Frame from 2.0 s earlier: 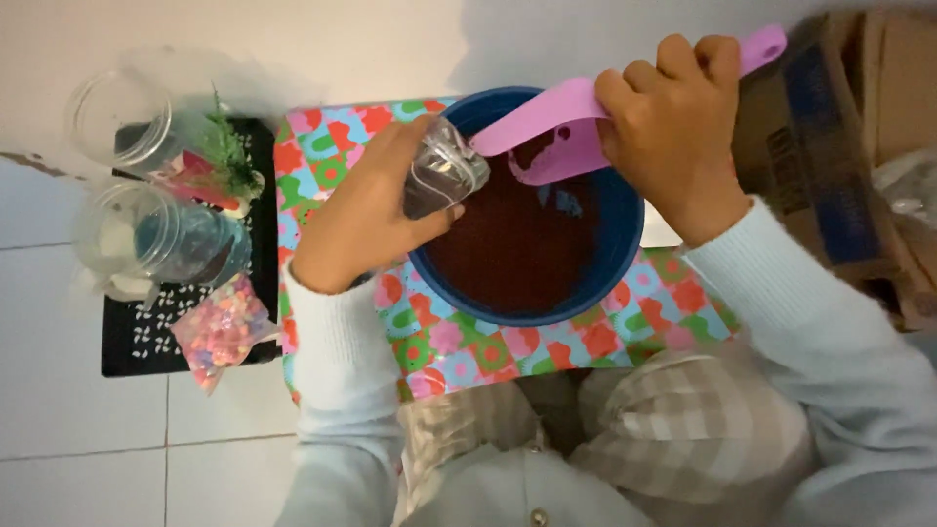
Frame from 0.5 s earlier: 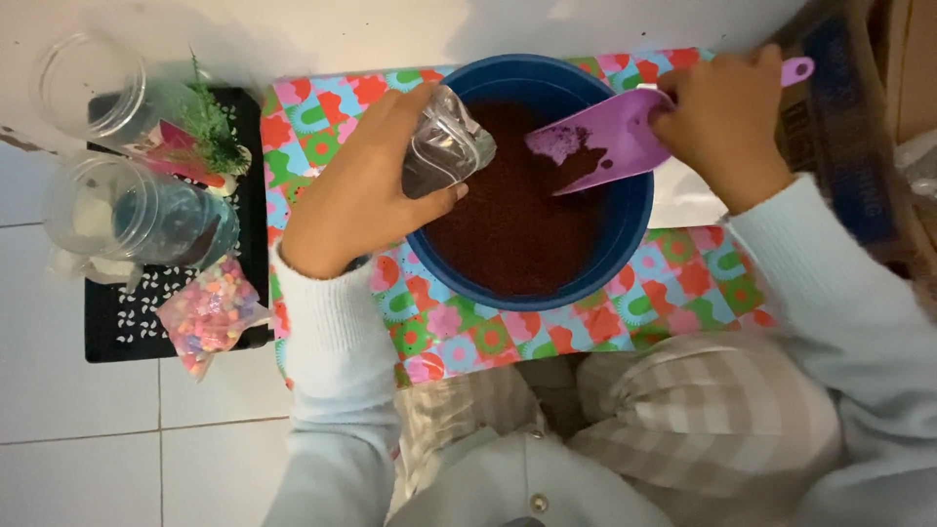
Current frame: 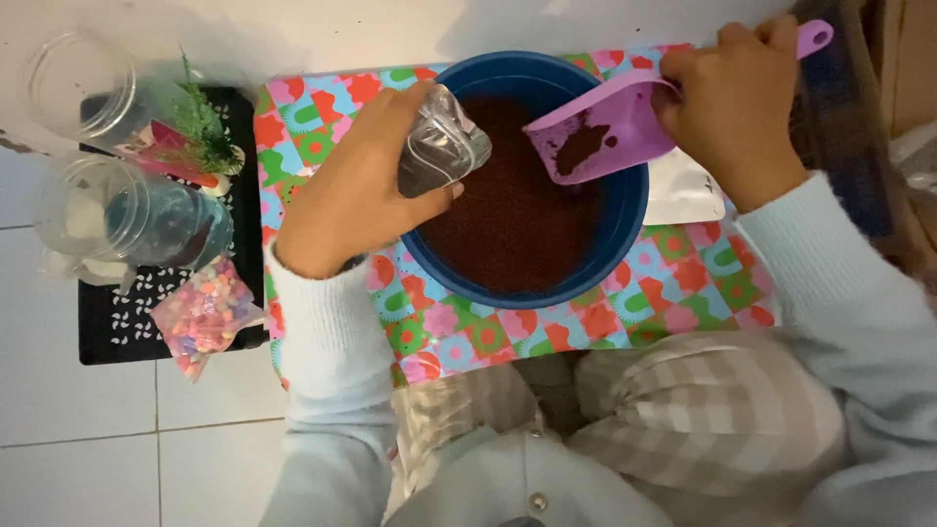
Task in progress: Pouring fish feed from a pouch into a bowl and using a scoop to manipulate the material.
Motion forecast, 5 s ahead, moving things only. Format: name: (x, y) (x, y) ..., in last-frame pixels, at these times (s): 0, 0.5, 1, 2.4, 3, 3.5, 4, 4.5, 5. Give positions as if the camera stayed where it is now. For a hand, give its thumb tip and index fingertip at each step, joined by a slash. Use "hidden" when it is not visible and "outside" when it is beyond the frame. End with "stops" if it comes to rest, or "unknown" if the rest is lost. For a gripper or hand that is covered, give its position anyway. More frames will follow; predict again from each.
pink plastic scoop: (618, 126) (599, 139) (601, 130) (641, 90) (635, 86) (649, 66) (638, 77) (625, 93) (620, 93)
clear and foil zip pouch of brown feed: (438, 145) (434, 143) (435, 141) (471, 138) (470, 141) (474, 139) (473, 140) stops
left hand: (455, 189)/(433, 83) (451, 189)/(435, 86) (451, 188)/(435, 83) (497, 175)/(471, 80) stops
right hand: (662, 86)/(669, 83) (641, 99)/(650, 104) (644, 102)/(650, 98) (705, 52)/(760, 96) (699, 51)/(754, 94) (717, 31)/(765, 83) (707, 43)/(761, 98) (707, 64)/(750, 104) (722, 63)/(752, 109)

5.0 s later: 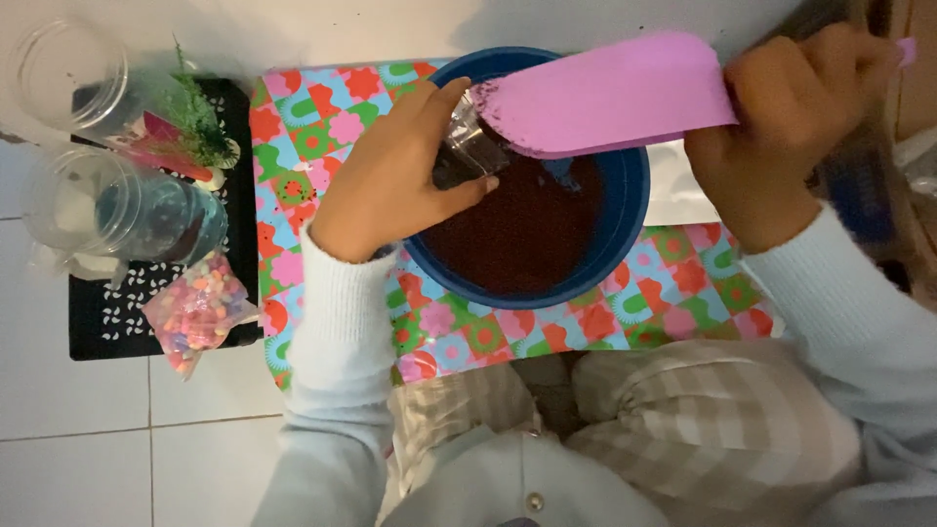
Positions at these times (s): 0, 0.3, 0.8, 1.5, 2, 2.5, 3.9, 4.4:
pink plastic scoop: (622, 95) (643, 74) (652, 64) (590, 134) (588, 145) stops
clear and foil zip pouch of brown feed: (466, 143) (471, 139) (469, 136) (479, 86) (533, 109) (441, 88) (496, 118) (459, 113)
left hand: (491, 182)/(468, 83) (490, 181)/(466, 82) (487, 179)/(466, 73) (516, 123)/(429, 0) (566, 153)/(471, 30) (500, 107)/(381, 33) (405, 64)/(396, 139) (361, 60)/(368, 138)
right hand: (726, 67)/(755, 114) (750, 54)/(783, 106) (727, 56)/(772, 94) (616, 148)/(642, 145) (603, 85)/(517, 55) (540, 180)/(473, 76) (504, 159)/(487, 143) (465, 238)/(451, 138)

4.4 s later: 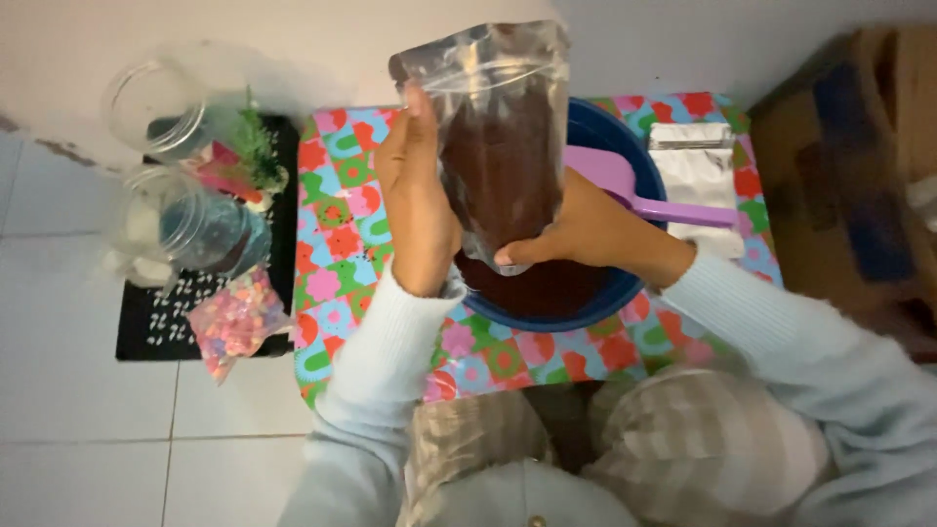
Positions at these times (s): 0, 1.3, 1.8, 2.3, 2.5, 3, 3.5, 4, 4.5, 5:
pink plastic scoop: (608, 176) (608, 176) (608, 176) (608, 176) (608, 176) (591, 176) (627, 162) (596, 177) (601, 166) (595, 171)
clear and foil zip pouch of brown feed: (495, 143) (515, 160) (520, 145) (508, 126) (446, 120) (468, 172) stops
left hand: (417, 96)/(415, 162) (435, 111)/(484, 134) (442, 106)/(438, 48) (566, 156)/(431, 63) (489, 128)/(425, 90) (482, 225)/(463, 110) (492, 221)/(471, 113) stops
right hand: (494, 255)/(484, 167) (494, 260)/(484, 188) (492, 232)/(486, 172) (483, 242)/(486, 216) (501, 253)/(490, 167) (648, 201)/(670, 185) (666, 185)/(685, 163) (637, 195)/(660, 179) (645, 180)/(664, 174) (641, 179)/(662, 170)

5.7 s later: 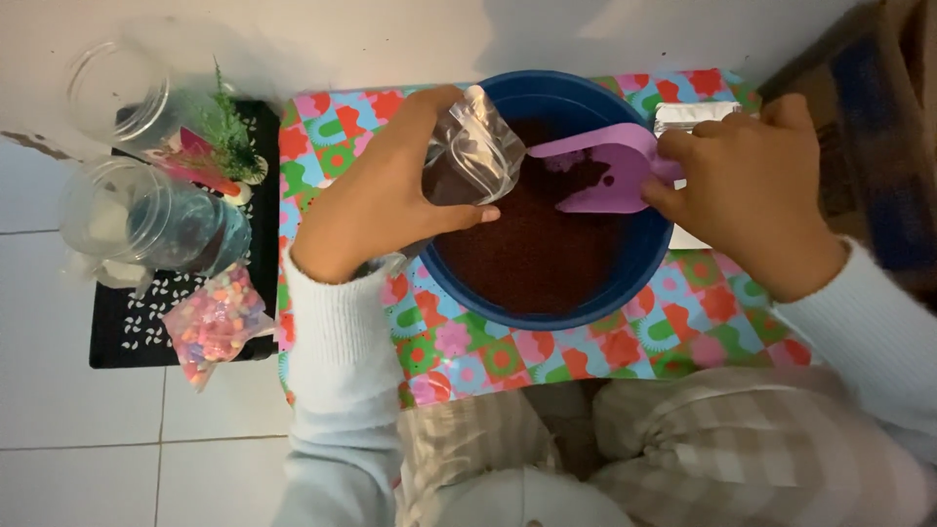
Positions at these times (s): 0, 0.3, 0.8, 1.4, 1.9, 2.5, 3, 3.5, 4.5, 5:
pink plastic scoop: (608, 168) (607, 162) (619, 144) (688, 97) (659, 120) (656, 127) (661, 121) (656, 124) (666, 115) (673, 107)
clear and foil zip pouch of brown feed: (468, 154) (471, 155) (470, 147) (485, 147) (487, 149) (490, 153) (494, 152) stops
left hand: (493, 211)/(462, 92) (495, 211)/(465, 94) (492, 205)/(463, 92) (507, 190)/(487, 98) (510, 192)/(489, 97) stops
right hand: (653, 174)/(678, 170) (668, 163)/(689, 174) (669, 156)/(706, 144) (776, 132)/(811, 136) (745, 147)/(784, 151) (748, 149)/(794, 151) (754, 144)/(797, 162) (756, 136)/(798, 161) (765, 139)/(802, 147) (768, 126)/(823, 171)

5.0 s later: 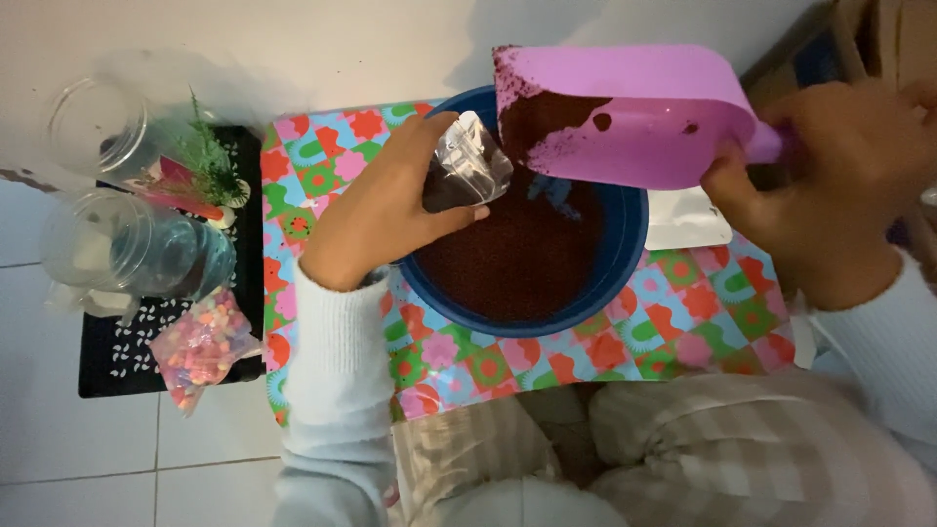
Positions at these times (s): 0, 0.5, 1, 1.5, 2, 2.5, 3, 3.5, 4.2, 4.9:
pink plastic scoop: (632, 117) (617, 123) (614, 120) (621, 101) (613, 103) (602, 110) (635, 87) (640, 90) (592, 147) (608, 191)
clear and foil zip pouch of brown feed: (466, 165) (465, 166) (462, 164) (458, 160) (460, 156) (458, 160) (389, 132) (367, 125) (416, 165) (415, 167)
left hand: (483, 211)/(457, 114) (483, 213)/(459, 114) (481, 209)/(459, 113) (476, 205)/(454, 110) (479, 199)/(458, 109) (480, 198)/(457, 111) (434, 159)/(360, 59) (411, 152)/(339, 53) (442, 211)/(409, 105) (440, 211)/(411, 107)
right hand: (725, 131)/(780, 172) (712, 141)/(750, 154) (711, 134)/(754, 151) (711, 126)/(761, 137) (695, 138)/(754, 145) (703, 131)/(744, 154) (726, 125)/(756, 120) (719, 131)/(750, 121) (654, 163)/(655, 178) (654, 194)/(675, 202)

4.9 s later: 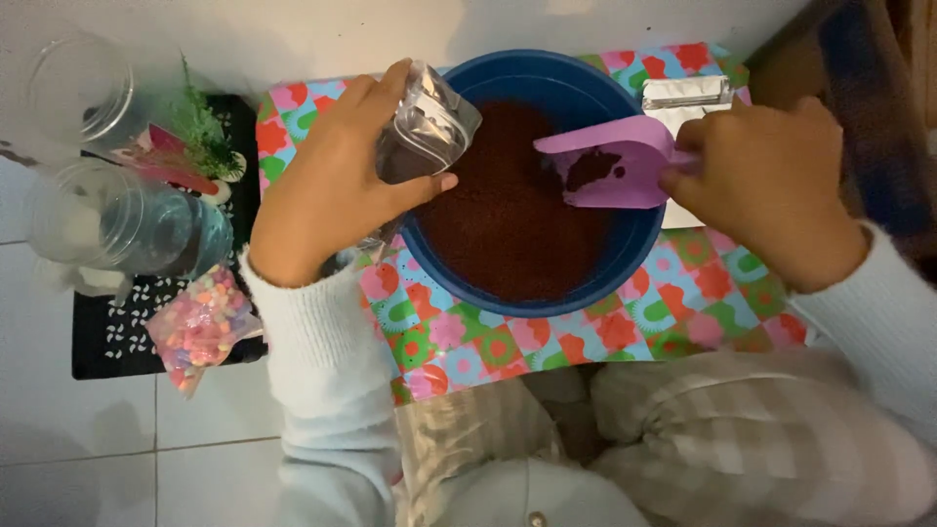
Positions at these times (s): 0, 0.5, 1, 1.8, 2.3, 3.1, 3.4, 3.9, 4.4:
pink plastic scoop: (622, 162) (604, 147) (655, 101) (686, 76) (659, 96) (682, 71) (628, 104) (615, 107) (630, 119)
clear and foil zip pouch of brown feed: (425, 132) (425, 130) (459, 131) (475, 135) (477, 135) (475, 136) (474, 143) (471, 151) (456, 113)
left hand: (451, 180)/(420, 65) (455, 177)/(419, 61) (480, 181)/(444, 65) (500, 188)/(463, 68) (505, 187)/(468, 70) (500, 188)/(465, 70) (501, 189)/(469, 74) (502, 186)/(467, 74) (493, 164)/(443, 35)
right hand: (672, 166)/(692, 174) (658, 156)/(682, 157) (740, 134)/(741, 132) (780, 116)/(800, 118) (752, 119)/(781, 119) (769, 101)/(810, 109) (728, 131)/(779, 134) (724, 151)/(779, 128) (686, 140)/(722, 140)

